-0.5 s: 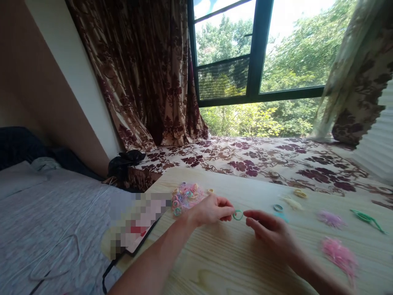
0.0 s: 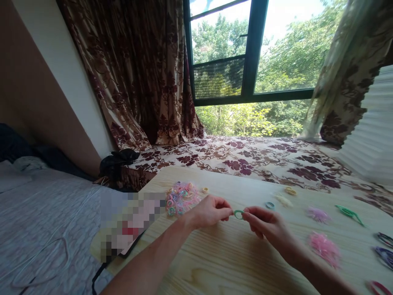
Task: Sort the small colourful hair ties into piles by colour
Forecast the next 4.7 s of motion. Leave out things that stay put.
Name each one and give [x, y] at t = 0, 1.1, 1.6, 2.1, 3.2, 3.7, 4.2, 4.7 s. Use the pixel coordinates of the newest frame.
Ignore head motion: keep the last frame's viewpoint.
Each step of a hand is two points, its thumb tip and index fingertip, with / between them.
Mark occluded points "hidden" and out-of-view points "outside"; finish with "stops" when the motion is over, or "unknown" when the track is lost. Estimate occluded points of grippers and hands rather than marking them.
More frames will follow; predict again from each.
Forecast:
green hair tie: [238, 215] hidden [352, 213] hidden hidden hidden hidden hidden
green hair tie: hidden hidden hidden hidden hidden [228, 213] [239, 215] [238, 215]
grey-blue hair tie: hidden hidden hidden hidden hidden [223, 218] [230, 219] [237, 219]
left hand: [234, 213]/[233, 216] [209, 193]/[210, 194] [190, 185]/[191, 185] [184, 184]/[187, 186] [193, 187]/[194, 189] [230, 213]/[230, 210] [239, 217]/[239, 212] [240, 216]/[241, 215]

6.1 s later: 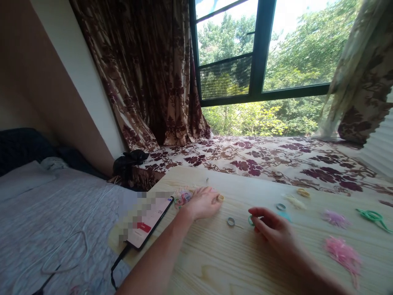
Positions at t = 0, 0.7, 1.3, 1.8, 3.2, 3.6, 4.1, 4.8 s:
green hair tie: [251, 220] [254, 219] [257, 214] [257, 216] [386, 223] hidden hidden hidden
grey-blue hair tie: [231, 222] [231, 222] [231, 222] [231, 222] [231, 222] [231, 222] [233, 224] [255, 226]
left hand: [220, 204]/[221, 200] [232, 201]/[231, 198] [246, 203]/[250, 209] [251, 214]/[252, 219] [239, 203]/[241, 208] [232, 206]/[237, 209] [228, 217]/[233, 224] [253, 219]/[254, 221]
right hand: [251, 215]/[248, 213] [252, 215]/[249, 213] [256, 210]/[251, 209] [265, 209]/[261, 208] [392, 221]/[386, 219] [325, 197]/[319, 195] [258, 231]/[253, 238] [257, 220]/[253, 224]

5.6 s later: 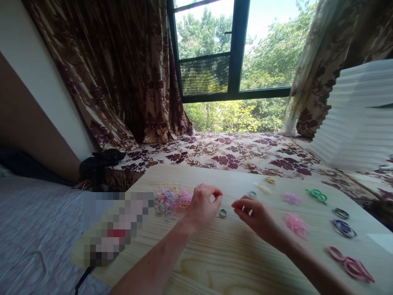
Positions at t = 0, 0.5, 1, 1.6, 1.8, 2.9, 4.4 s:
grey-blue hair tie: [222, 213] [221, 213] [253, 194] [250, 195] [257, 195] stops
left hand: [219, 196]/[223, 197] [218, 193]/[221, 196] [218, 193]/[221, 196] [218, 198]/[221, 201] [218, 198]/[221, 202] [224, 210]/[229, 210] [229, 208]/[233, 206]
right hand: [236, 208]/[232, 211] [226, 210]/[225, 217] [256, 190]/[256, 196] [254, 191]/[250, 194] [260, 189]/[254, 189] [260, 197]/[247, 196] [240, 205]/[238, 210]

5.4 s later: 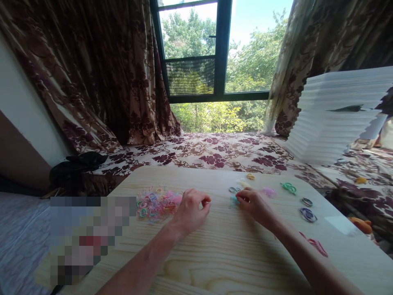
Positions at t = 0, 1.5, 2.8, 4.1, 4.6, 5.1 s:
yellow hair tie: hidden hidden hidden [191, 203] [210, 205] [211, 206]
left hand: [207, 202]/[211, 204] [196, 210]/[198, 216] [201, 201]/[204, 199] [190, 200]/[195, 203] [207, 202]/[210, 204] [208, 202]/[211, 203]
right hand: [238, 197]/[235, 200] [217, 212]/[213, 217] [251, 180]/[249, 182] [221, 204]/[217, 206] [214, 207]/[215, 208] [215, 208]/[215, 210]

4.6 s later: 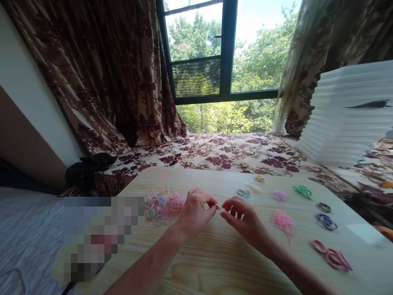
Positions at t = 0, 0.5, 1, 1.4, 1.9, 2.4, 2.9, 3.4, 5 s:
yellow hair tie: [219, 208] [220, 209] [221, 207] [256, 179] [267, 181] stops
left hand: [215, 205]/[219, 207] [216, 205]/[220, 206] [220, 207]/[222, 208] [216, 199]/[219, 199] [211, 195]/[214, 196] [199, 192]/[202, 195] [193, 198]/[195, 201] [198, 200]/[201, 203] [219, 206]/[221, 210]
right hand: [222, 210]/[223, 211] [224, 211]/[223, 214] [224, 208]/[224, 215] [258, 178]/[256, 181] [266, 178]/[268, 176] [257, 177]/[256, 180] [227, 211]/[224, 215] [227, 213]/[223, 217] [223, 206]/[223, 213]

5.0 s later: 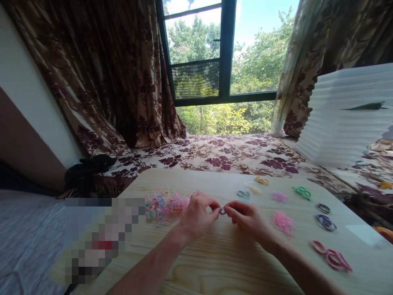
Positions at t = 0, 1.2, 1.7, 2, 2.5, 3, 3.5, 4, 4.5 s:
purple hair tie: [222, 211] hidden hidden [327, 223] hidden hidden hidden hidden hidden
left hand: [219, 207]/[221, 212] [215, 202]/[217, 204] [209, 198]/[212, 199] [201, 193]/[203, 195] [188, 198]/[191, 202] [186, 210]/[189, 211] [187, 202]/[191, 204] [191, 200]/[194, 202] [195, 199]/[199, 201]

